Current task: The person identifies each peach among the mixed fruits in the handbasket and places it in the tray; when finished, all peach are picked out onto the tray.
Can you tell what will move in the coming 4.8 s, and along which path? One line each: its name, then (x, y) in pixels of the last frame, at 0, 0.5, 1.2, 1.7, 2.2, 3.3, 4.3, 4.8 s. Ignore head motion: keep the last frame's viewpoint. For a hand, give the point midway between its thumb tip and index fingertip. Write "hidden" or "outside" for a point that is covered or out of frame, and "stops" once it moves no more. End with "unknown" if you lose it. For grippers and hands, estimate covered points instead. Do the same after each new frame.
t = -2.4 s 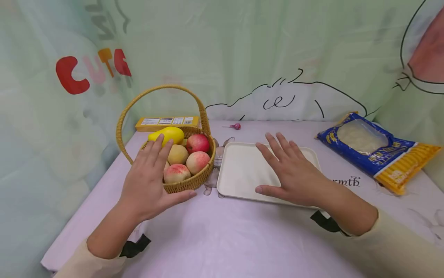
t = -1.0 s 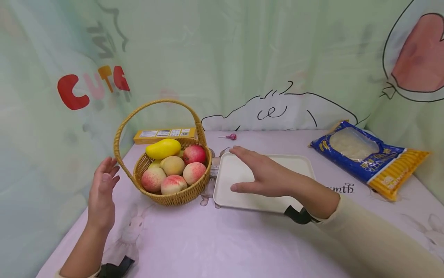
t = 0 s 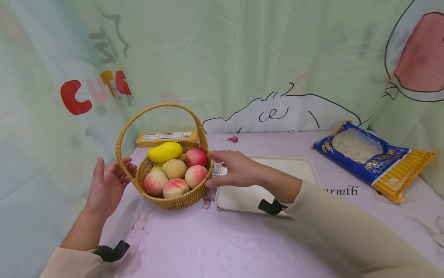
pink and cream peach: (196, 177) (196, 177) (192, 177) (192, 178) (191, 176) (192, 164) (218, 152) (231, 154)
left hand: (130, 159) (133, 161) (133, 164) stops
right hand: (216, 170) (207, 171) (200, 178) (202, 181) (201, 181) (197, 165) (225, 153) (238, 154)

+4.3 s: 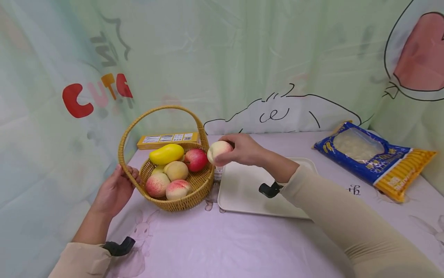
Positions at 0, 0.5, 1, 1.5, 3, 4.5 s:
pink and cream peach: (220, 153) (233, 155) (235, 159) (233, 160) (231, 181) (231, 181)
right hand: (227, 154) (239, 155) (242, 159) (242, 157) (219, 147) (189, 188)

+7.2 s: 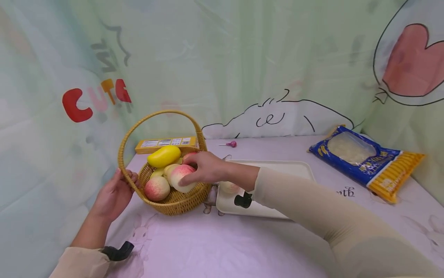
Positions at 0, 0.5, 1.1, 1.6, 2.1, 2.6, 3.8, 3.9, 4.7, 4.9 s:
pink and cream peach: (182, 178) (192, 176) (211, 165) (226, 154) (234, 157) (229, 164) stops
right hand: (193, 178) (198, 173) (220, 165) (233, 152) (243, 157) (241, 156) (220, 153) (216, 154) (197, 159) (193, 162)

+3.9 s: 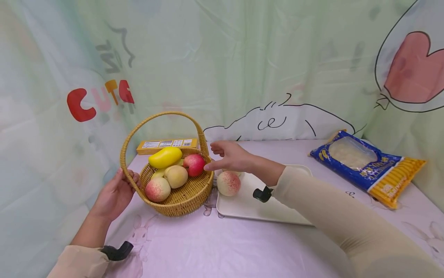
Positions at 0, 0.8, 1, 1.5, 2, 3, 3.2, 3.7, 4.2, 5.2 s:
pale yellow peach: (176, 176) (176, 176) (176, 176) (174, 175) (174, 175) (176, 175) (176, 174) (178, 169) (190, 164) (230, 159)
right hand: (218, 156) (199, 161) (194, 163) (184, 170) (181, 176) (186, 177) (186, 174) (187, 168) (199, 163) (240, 157)

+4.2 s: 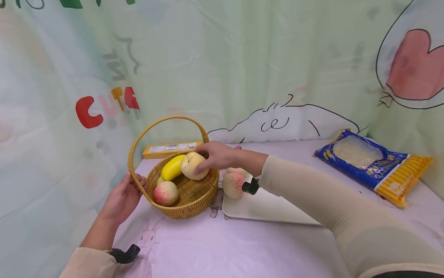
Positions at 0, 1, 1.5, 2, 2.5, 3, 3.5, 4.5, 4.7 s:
pale yellow peach: (195, 165) (234, 160) (254, 163) (260, 165) (263, 169) stops
right hand: (204, 165) (244, 158) (263, 161) (268, 165) (268, 169) (270, 159) (257, 158) (225, 159) (219, 161)

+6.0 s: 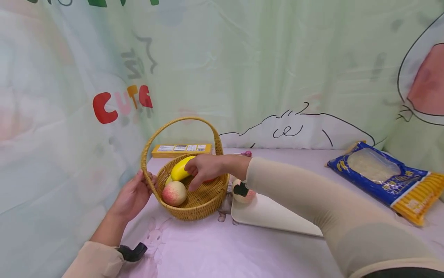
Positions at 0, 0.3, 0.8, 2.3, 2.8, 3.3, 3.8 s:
pink and cream peach: (174, 193) (174, 193) (174, 193) (176, 180) (190, 174) (205, 167) (219, 164)
right hand: (197, 179) (189, 183) (182, 184) (185, 181) (197, 174) (213, 167) (226, 165)

